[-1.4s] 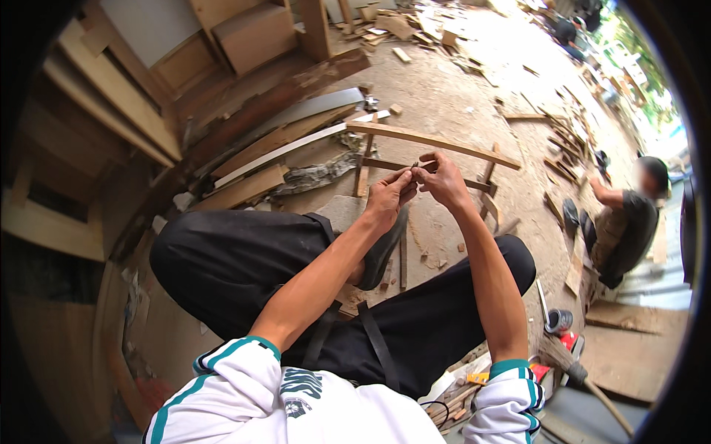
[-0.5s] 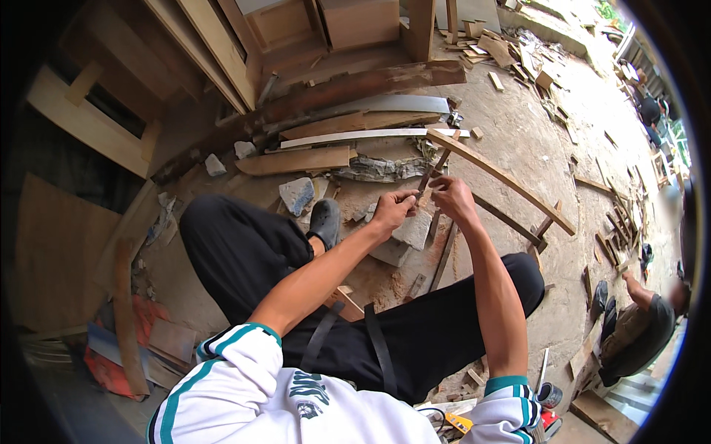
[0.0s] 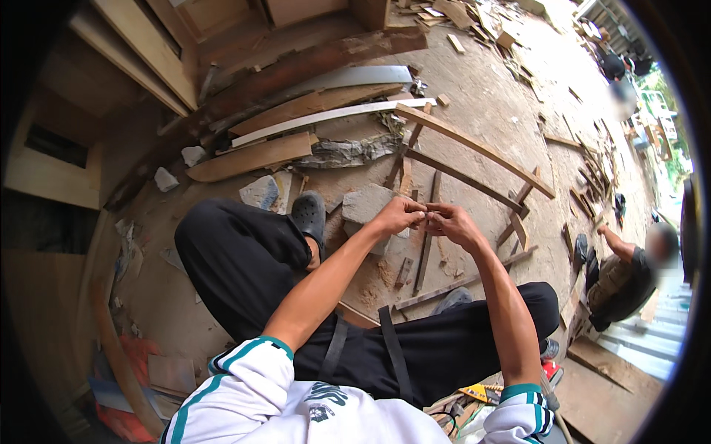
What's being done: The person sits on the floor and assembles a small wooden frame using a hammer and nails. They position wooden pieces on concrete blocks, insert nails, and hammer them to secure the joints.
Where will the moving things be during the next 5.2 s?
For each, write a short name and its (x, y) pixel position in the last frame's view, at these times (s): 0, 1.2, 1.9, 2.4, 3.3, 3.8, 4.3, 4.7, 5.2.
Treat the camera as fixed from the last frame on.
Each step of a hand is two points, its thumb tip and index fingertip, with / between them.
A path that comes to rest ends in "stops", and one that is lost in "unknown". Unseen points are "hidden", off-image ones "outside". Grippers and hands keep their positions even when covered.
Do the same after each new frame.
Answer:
small concrete chunk with blue paint: (260, 193) (260, 193) (260, 193) (264, 194) (353, 140) (344, 136) (343, 135) (354, 139) (351, 144)
small bunch of nails: (427, 213) (441, 266) (368, 212) (374, 223) (370, 211) (351, 135) stops
left hand: (426, 215)/(431, 213) (440, 253)/(439, 251) (335, 186)/(329, 197) (270, 208)/(242, 185) (350, 158)/(346, 132) (351, 156)/(337, 132) (352, 157)/(336, 133) (352, 155)/(337, 130) (341, 136)/(343, 136)
right hand: (428, 215)/(423, 210) (443, 270)/(442, 268) (371, 212)/(369, 208) (378, 222)/(376, 220) (376, 214)/(372, 211) (356, 136)/(353, 134) (353, 137)/(350, 133) (395, 138)/(393, 134) (461, 270)/(461, 269)

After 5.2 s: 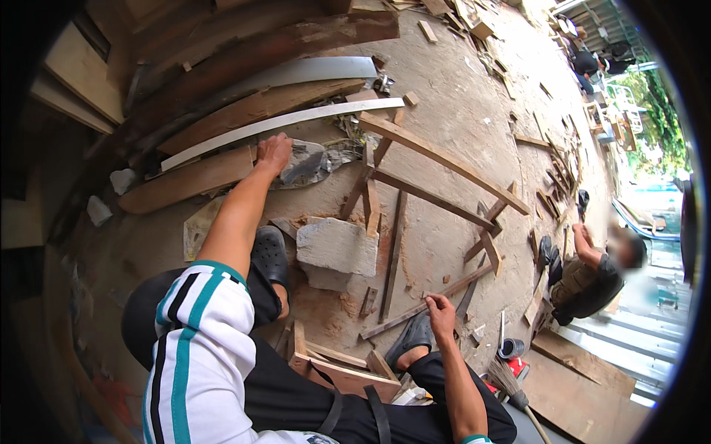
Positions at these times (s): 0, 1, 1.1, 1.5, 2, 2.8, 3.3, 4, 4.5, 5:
short brown wood block: (284, 228) (284, 228) (284, 228) (284, 228) (284, 228) (284, 228) (284, 228) (389, 234) (349, 253) (345, 244)
single thin metal nail: hidden (436, 234) (465, 272) (484, 325) (464, 334) (374, 275) (337, 260) (336, 264) (317, 235) (331, 237)
left hand: (286, 148)/(288, 147) (423, 229)/(428, 211) (454, 262)/(463, 239) (477, 321)/(492, 307) (464, 326)/(465, 320) (378, 275)/(374, 275) (341, 263)/(336, 258) (343, 270)/(337, 264) (322, 236)/(319, 232) (336, 240)/(332, 234)
right hand: (428, 298)/(428, 295) (453, 282)/(449, 269) (472, 295)/(473, 278) (479, 342)/(483, 321) (469, 346)/(470, 326) (410, 309)/(405, 305) (375, 249)/(382, 244) (386, 241)/(383, 234) (352, 262)/(351, 255) (351, 252)/(351, 249)

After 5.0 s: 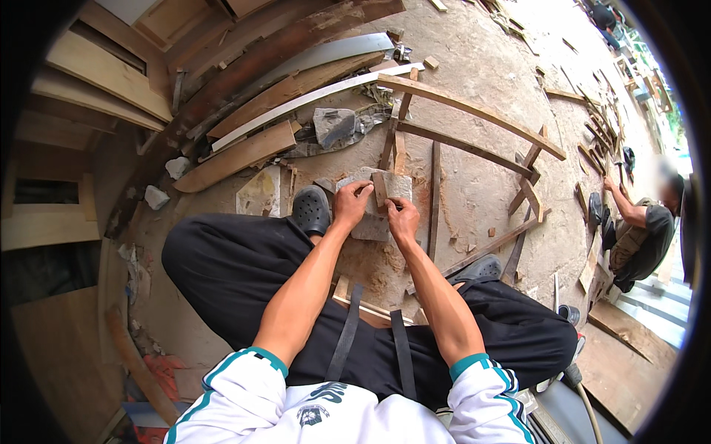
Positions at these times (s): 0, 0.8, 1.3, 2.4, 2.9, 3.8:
left hand: (372, 186)/(369, 183) (377, 187)/(374, 184) (378, 188)/(376, 184) (373, 183)/(370, 180) (371, 179)/(364, 178) (232, 219)/(239, 215)
right hand: (388, 200)/(390, 199) (379, 216)/(385, 200) (379, 216)/(386, 200) (503, 262)/(504, 263) (523, 276)/(522, 276) (210, 190)/(213, 181)

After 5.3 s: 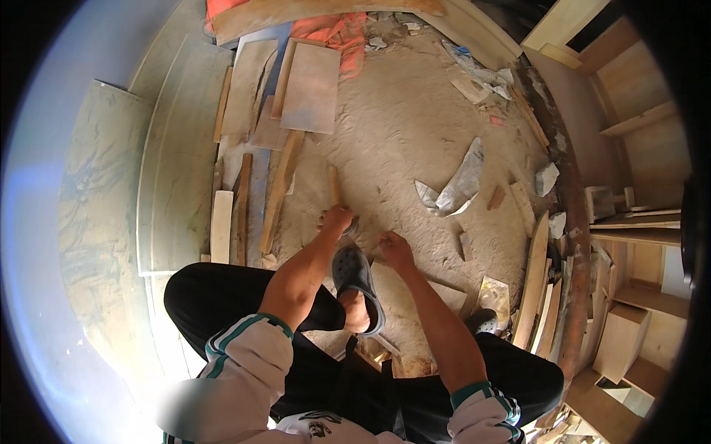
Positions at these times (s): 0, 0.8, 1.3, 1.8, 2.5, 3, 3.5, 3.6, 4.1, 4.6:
small wooden frame: outside outside outside outside outside outside (436, 433) (437, 434) (437, 442) outside
claw hammer with wooden handle: (336, 200) (474, 282) (502, 397) outside outside outside outside outside outside outside
left hand: (343, 208)/(339, 209) (474, 278)/(474, 280) (506, 390)/(502, 389) outside (476, 418)/(475, 412) (482, 412)/(478, 406) (493, 387)/(489, 382) (498, 380)/(497, 374) (497, 371)/(497, 365) (487, 389)/(487, 384)
right hand: (378, 241)/(378, 235) (483, 269)/(489, 249) (502, 385)/(509, 382) outside (437, 443)/(431, 440) outside outside outside outside outside

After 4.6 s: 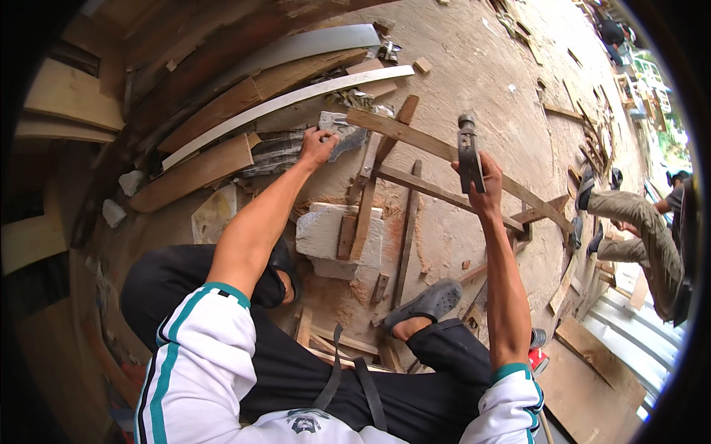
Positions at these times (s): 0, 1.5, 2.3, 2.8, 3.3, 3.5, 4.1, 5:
claw hammer with wooden handle: (471, 161) (437, 235) (442, 267) (442, 275) stops
left hand: (336, 139)/(332, 138) (330, 211)/(327, 215) (353, 256)/(347, 252) (351, 254)/(347, 250) (343, 151)/(339, 148) (355, 155)/(355, 151) (373, 116)/(370, 114) (347, 131)/(345, 131)
right hand: (455, 162)/(467, 165) (419, 231)/(423, 229) (436, 253)/(445, 248) (371, 206)/(381, 211) (424, 148)/(440, 131) (428, 153)/(441, 145) (435, 166)/(447, 155) (443, 188)/(450, 174)

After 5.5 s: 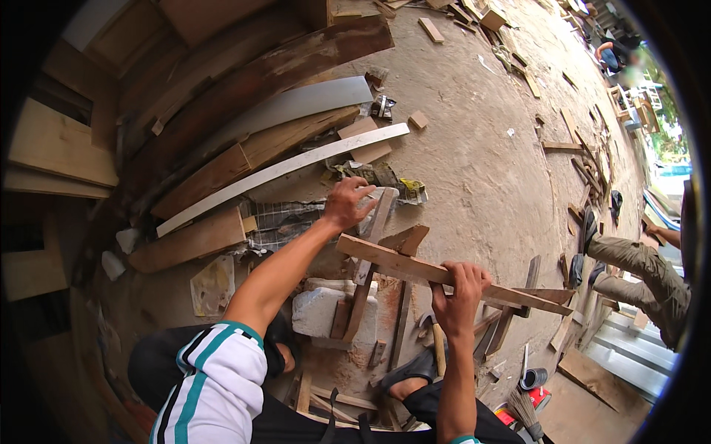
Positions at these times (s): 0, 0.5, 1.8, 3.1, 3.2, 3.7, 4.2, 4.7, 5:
small concrete chunk with blue paint: (372, 204) (372, 205) (362, 195) (292, 196) stops
left hand: (370, 202)/(369, 190) (373, 205)/(371, 202) (363, 210)/(361, 175) (357, 189)/(357, 185) (365, 188)/(364, 185) (372, 194)/(376, 189) (372, 193)/(371, 190) (370, 182)/(369, 178) (366, 195)/(363, 195)

